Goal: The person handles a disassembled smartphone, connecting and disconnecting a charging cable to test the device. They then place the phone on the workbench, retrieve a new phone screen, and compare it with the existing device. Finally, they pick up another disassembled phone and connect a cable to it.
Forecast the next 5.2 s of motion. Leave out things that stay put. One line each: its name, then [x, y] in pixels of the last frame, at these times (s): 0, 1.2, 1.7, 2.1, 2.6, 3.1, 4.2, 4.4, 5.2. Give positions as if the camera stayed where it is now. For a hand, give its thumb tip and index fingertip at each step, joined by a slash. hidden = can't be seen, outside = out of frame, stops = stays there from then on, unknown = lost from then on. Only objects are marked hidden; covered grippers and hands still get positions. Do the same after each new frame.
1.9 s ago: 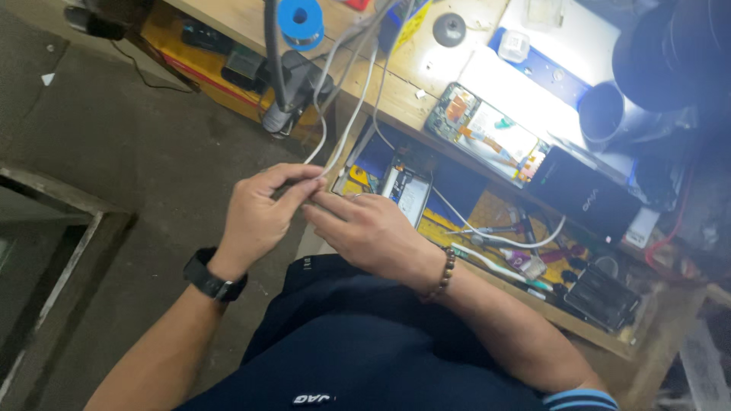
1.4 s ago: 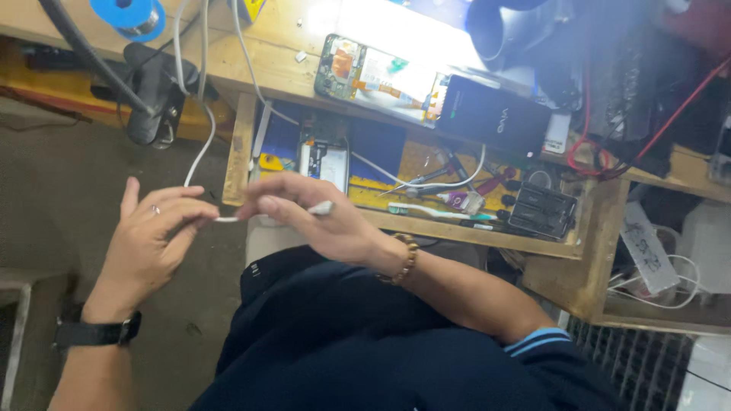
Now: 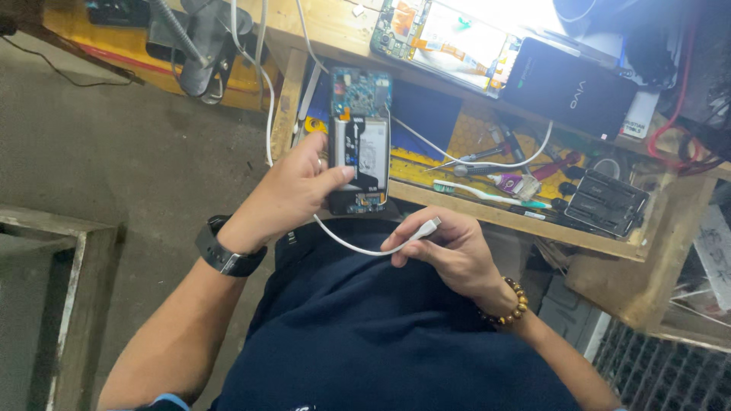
disassembled smartphone with exposed battery: [360, 140] [338, 100] [343, 105] [348, 110] [355, 119] [365, 130] [372, 137] stops
white charging cable: [340, 242] [332, 249] [333, 248] [335, 255] [331, 270] [326, 277] [319, 283] [319, 283] [312, 284]
left hand: [350, 166]/[354, 146] [334, 152]/[331, 111] [338, 155]/[334, 113] [343, 166]/[338, 127] [344, 173]/[345, 132] [351, 181]/[354, 138] [356, 185]/[361, 147] [356, 184]/[362, 149] [365, 167]/[363, 141]
right hand: [412, 244]/[402, 233] [377, 206]/[361, 229] [378, 205]/[363, 229] [382, 211]/[367, 230] [384, 219]/[361, 223] [386, 218]/[365, 208] stops

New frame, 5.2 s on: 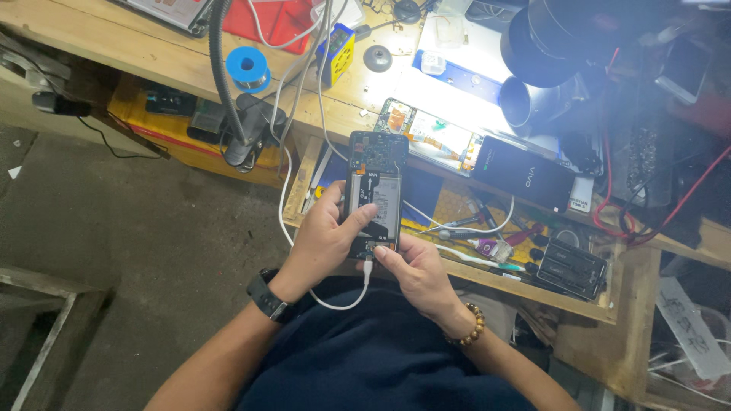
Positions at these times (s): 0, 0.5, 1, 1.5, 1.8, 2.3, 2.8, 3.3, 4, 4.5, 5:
disassembled smartphone with exposed battery: [375, 194] [380, 196] [398, 188] [401, 191] [391, 195] [389, 200] [389, 200] [390, 201] [394, 199] [378, 192] [387, 191]
white charging cable: [322, 304] [322, 302] [345, 289] [339, 292] [331, 294] [325, 300] [325, 301] [328, 302] [333, 298] [335, 292] [363, 284]
left hand: [369, 208]/[368, 193] [379, 179]/[373, 171] [403, 171]/[396, 163] [402, 172]/[398, 165] [389, 170]/[389, 175] [390, 173]/[387, 175] [391, 173]/[387, 176] [388, 170]/[393, 174] [389, 217]/[387, 209] [376, 237]/[375, 214] [389, 256]/[394, 233]
right hand: [380, 250]/[365, 245] [371, 251]/[359, 247] [384, 246]/[374, 242] [382, 244]/[372, 239] [378, 250]/[367, 241] [372, 254]/[361, 248] [371, 255]/[362, 252] [373, 255]/[364, 249] [379, 253]/[371, 245] [378, 253]/[367, 240] [398, 254]/[389, 239]

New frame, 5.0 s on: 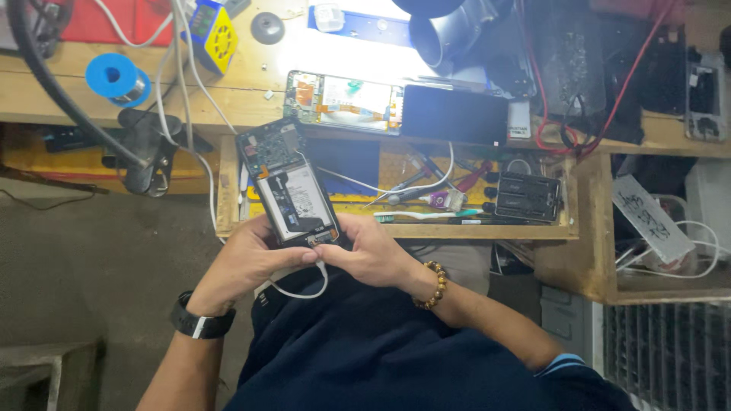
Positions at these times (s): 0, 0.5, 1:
disassembled smartphone with exposed battery: [288, 185] [270, 171] [264, 169]
white charging cable: [286, 293] [299, 272] [304, 262]
left hand: [311, 254]/[314, 226] [314, 225]/[309, 200] [316, 218]/[309, 198]
right hand: [316, 250]/[304, 236] [323, 243]/[329, 241] [326, 231]/[334, 231]

